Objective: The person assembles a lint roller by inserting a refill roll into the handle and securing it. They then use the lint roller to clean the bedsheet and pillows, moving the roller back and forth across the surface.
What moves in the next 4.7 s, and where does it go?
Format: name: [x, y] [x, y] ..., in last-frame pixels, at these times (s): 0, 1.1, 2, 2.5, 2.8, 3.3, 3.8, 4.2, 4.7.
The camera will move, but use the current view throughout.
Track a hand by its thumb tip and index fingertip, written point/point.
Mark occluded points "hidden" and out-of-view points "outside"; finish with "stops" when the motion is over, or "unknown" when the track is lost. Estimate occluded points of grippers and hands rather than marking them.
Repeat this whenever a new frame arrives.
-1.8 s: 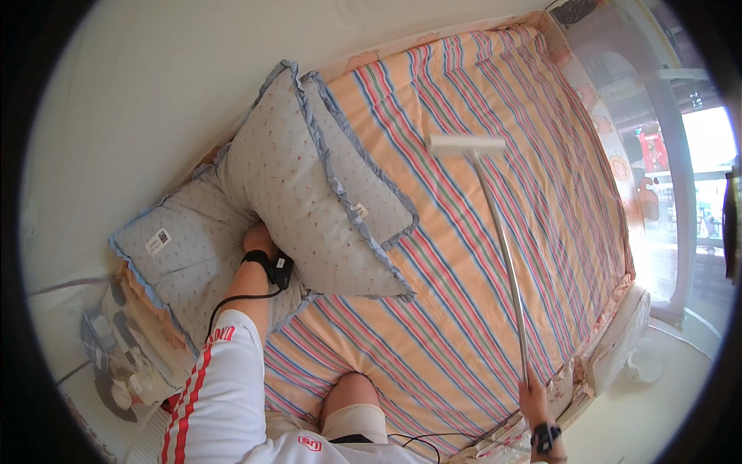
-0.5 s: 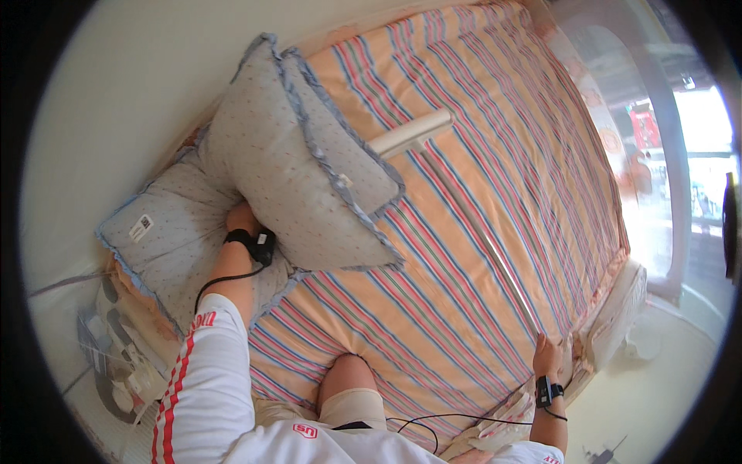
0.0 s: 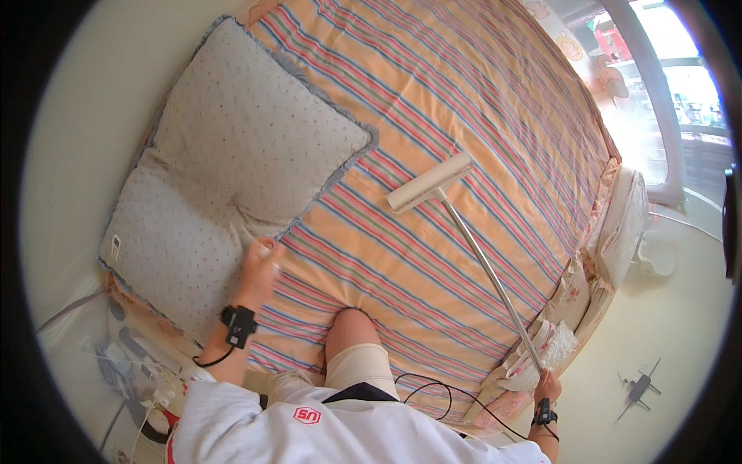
long-handled lint roller: [475, 249] [401, 248] [470, 262] [269, 244] [262, 262] [479, 320] [384, 235] [397, 245] [480, 337]
blue-gray frilled dotted pillow: [220, 186] [75, 206] [68, 235] [73, 247] [75, 252] [83, 251] [204, 194] [225, 187] [236, 212]
blue-gray frilled dotted pillow: hidden [173, 156] [163, 176] [170, 165] [176, 161] [178, 169] [200, 301] [206, 320] hidden
crumpled white paper: [267, 252] [119, 182] [126, 178] [134, 182] [137, 185] [146, 205] [254, 244] [262, 249] [312, 317]
left hand: [278, 245]/[273, 243] [100, 166]/[105, 170] [97, 158]/[110, 157] [104, 160]/[117, 156] [109, 171]/[119, 157] [118, 185]/[126, 173] [243, 224]/[249, 231] [261, 252]/[250, 246] [320, 298]/[325, 297]
right hand: [545, 369]/[543, 379] [509, 355]/[513, 363] [579, 339]/[586, 343] [409, 209]/[443, 191] [391, 246]/[422, 238] [554, 397]/[561, 403] [456, 319]/[469, 328] [486, 348]/[496, 353] [500, 436]/[502, 447]

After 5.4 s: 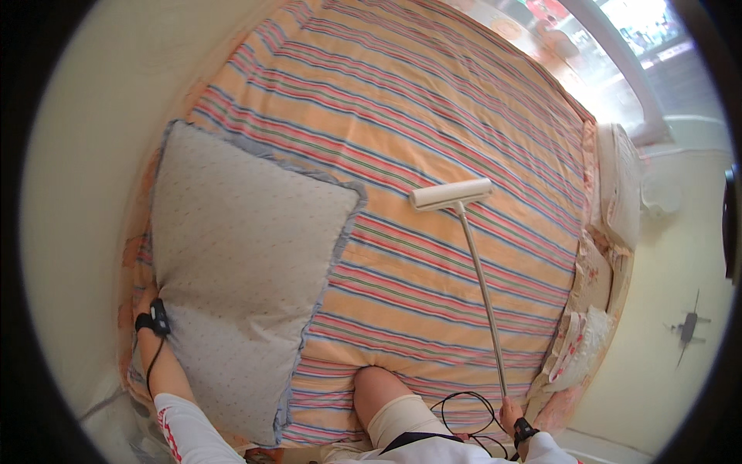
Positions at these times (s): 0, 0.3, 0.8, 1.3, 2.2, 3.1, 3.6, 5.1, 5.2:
long-handled lint roller: [479, 273] [470, 271] [470, 279] [476, 334] [468, 61] [474, 352] [493, 110] [538, 188] [540, 176]
blue-gray frilled dotted pillow: [238, 273] [231, 273] [186, 276] stops
left hand: [153, 279]/[148, 282] [149, 283]/[144, 288] [97, 300]/[92, 302] [194, 310]/[184, 305] [224, 292]/[204, 279] [217, 281]/[204, 277] [225, 291]/[207, 279] stops
right hand: [504, 398]/[501, 415] [493, 399]/[490, 416] [489, 408]/[492, 418] outside [477, 115]/[475, 117] outside [515, 201]/[513, 195] [554, 302]/[550, 286] [559, 277]/[553, 264]

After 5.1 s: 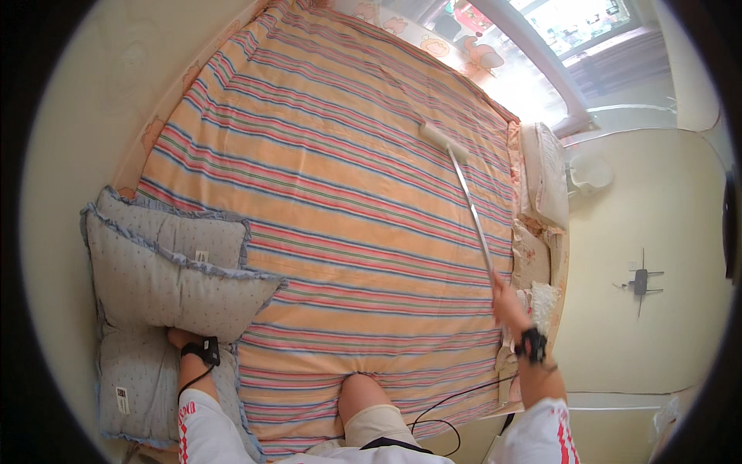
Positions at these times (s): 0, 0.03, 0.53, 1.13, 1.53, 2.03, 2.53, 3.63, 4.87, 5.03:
long-handled lint roller: [467, 195] [468, 184] [458, 116] [467, 322] [473, 329] [484, 136] [496, 207] [468, 445] [514, 190] [514, 197]
left hand: [205, 324]/[184, 312] [205, 324]/[184, 312] [194, 334]/[175, 323] [195, 326]/[175, 315] [197, 322]/[176, 311] [186, 333]/[169, 322] [186, 337]/[175, 331] outside outside outside
right hand: [495, 284]/[489, 272] [495, 264]/[489, 254] [473, 156]/[469, 160] [484, 430]/[486, 420] [497, 449]/[500, 437] [500, 177]/[496, 183] [507, 281]/[506, 270] outside [509, 223]/[505, 225] [504, 237]/[501, 237]

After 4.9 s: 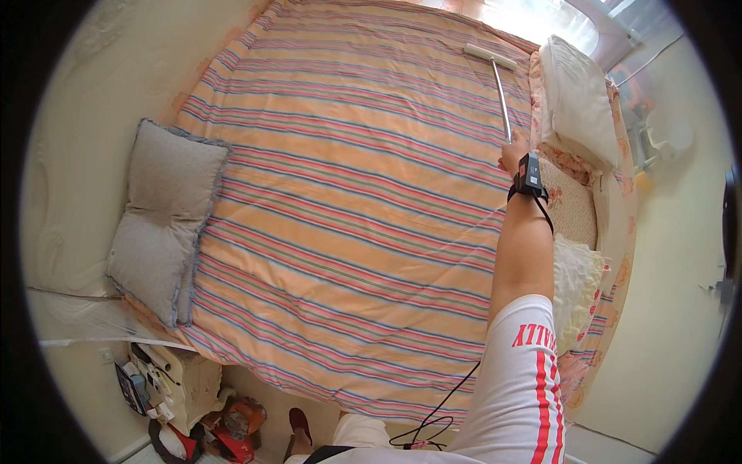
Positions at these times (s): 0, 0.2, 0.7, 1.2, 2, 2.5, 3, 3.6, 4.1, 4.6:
long-handled lint roller: [502, 95] [507, 106] [491, 273] [402, 454] [439, 378] outside [388, 405] [336, 334] [466, 379] [269, 278]
crumpled white paper: hidden hidden [232, 428] [217, 399] [223, 434] [275, 440] [261, 436] [249, 378] hidden hidden
left hand: [233, 460]/[232, 459] [233, 455]/[233, 453] [232, 415]/[232, 414] [218, 389]/[219, 387] [221, 425]/[221, 424] [272, 433]/[272, 428] [258, 429]/[257, 428] [240, 365]/[237, 364] [226, 335]/[230, 342] [221, 340]/[223, 354]
right hand: [507, 140]/[507, 146] [504, 161]/[506, 164] [463, 388]/[479, 368] outside [424, 459]/[434, 440] outside outside outside/[430, 455] outside [378, 342]/[404, 350]

